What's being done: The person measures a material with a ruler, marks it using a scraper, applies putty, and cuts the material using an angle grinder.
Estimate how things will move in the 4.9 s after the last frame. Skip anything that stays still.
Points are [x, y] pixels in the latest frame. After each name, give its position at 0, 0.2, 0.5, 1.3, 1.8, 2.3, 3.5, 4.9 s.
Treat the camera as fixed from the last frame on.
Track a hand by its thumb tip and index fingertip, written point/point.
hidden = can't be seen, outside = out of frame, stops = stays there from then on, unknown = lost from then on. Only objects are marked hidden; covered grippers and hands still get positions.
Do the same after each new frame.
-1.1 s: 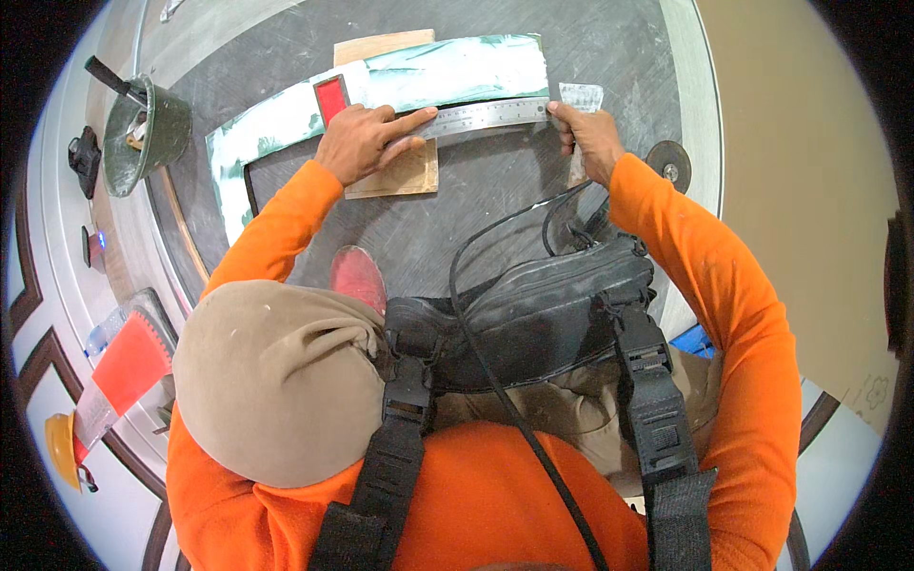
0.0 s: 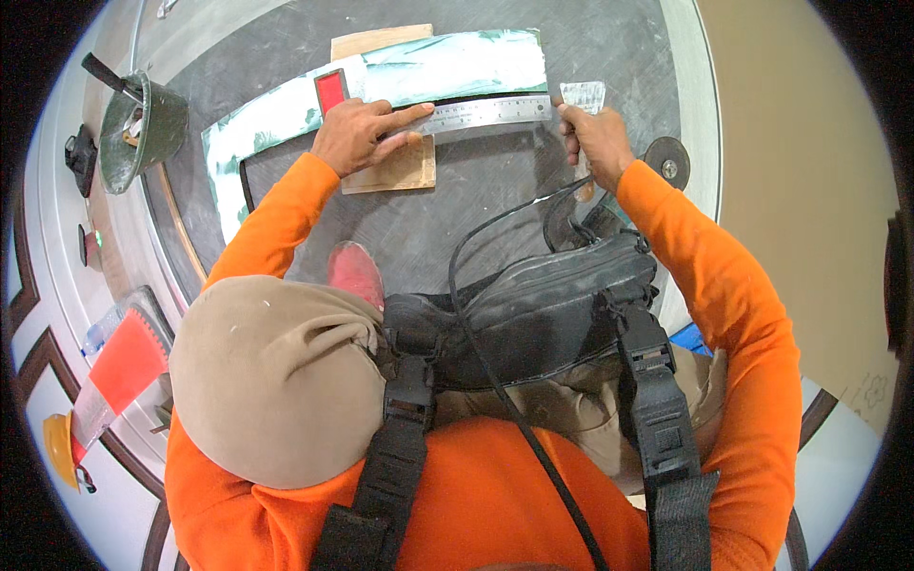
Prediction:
steel try square with red handle: [440, 117] [440, 111] [438, 113] [440, 108] [441, 107] [443, 107] [437, 220] [455, 225]
putty scraper with wooden handle: [581, 126] [578, 121] [576, 119] [578, 118] [580, 120] [581, 121] [559, 136] [559, 126]
left hand: [411, 136]/[432, 106] [412, 131]/[431, 101] [413, 132]/[431, 102] [413, 129]/[431, 98] [414, 127]/[433, 96] [414, 126]/[433, 96] [413, 249]/[402, 221] [503, 140]/[504, 128]
right hand: [562, 106]/[557, 114] [555, 101]/[554, 115] [554, 99]/[555, 115] [561, 98]/[549, 96] [563, 99]/[552, 97] [564, 101]/[554, 104] [542, 137]/[542, 140] [547, 115]/[543, 119]

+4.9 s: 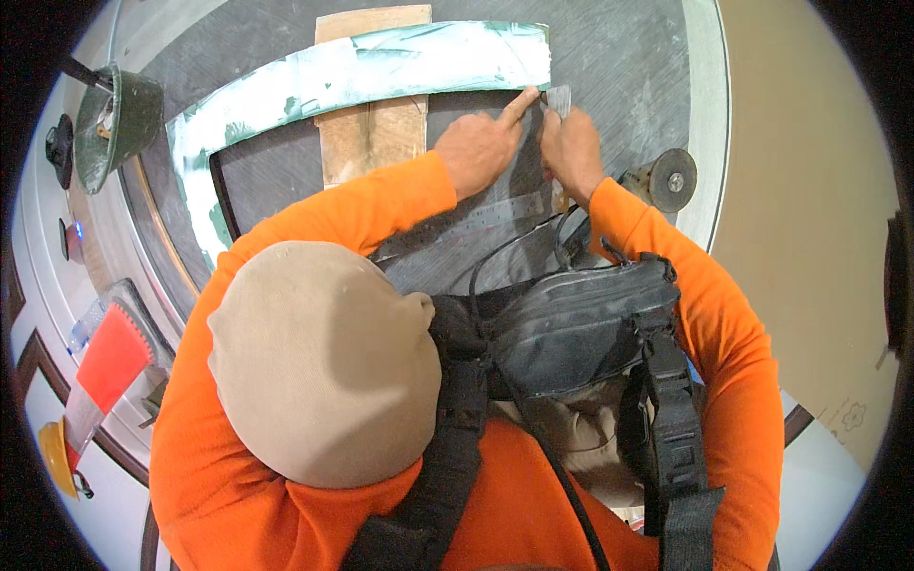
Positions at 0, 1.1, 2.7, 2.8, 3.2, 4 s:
steel try square with red handle: [460, 224] [460, 224] [460, 224] [460, 224] [481, 253] [411, 103]
putty scraper with wooden handle: [558, 126] [565, 121] [610, 169] [608, 171] [585, 149] [596, 124]
left hand: [503, 140]/[504, 129] [501, 140]/[501, 126] [483, 232]/[491, 206] [482, 252]/[490, 226] [469, 267]/[476, 245] [484, 88]/[452, 99]
right hand: [547, 115]/[543, 119] [553, 111]/[548, 134] [593, 145]/[585, 154] [594, 147]/[587, 156] [573, 135]/[564, 131] [578, 98]/[578, 117]

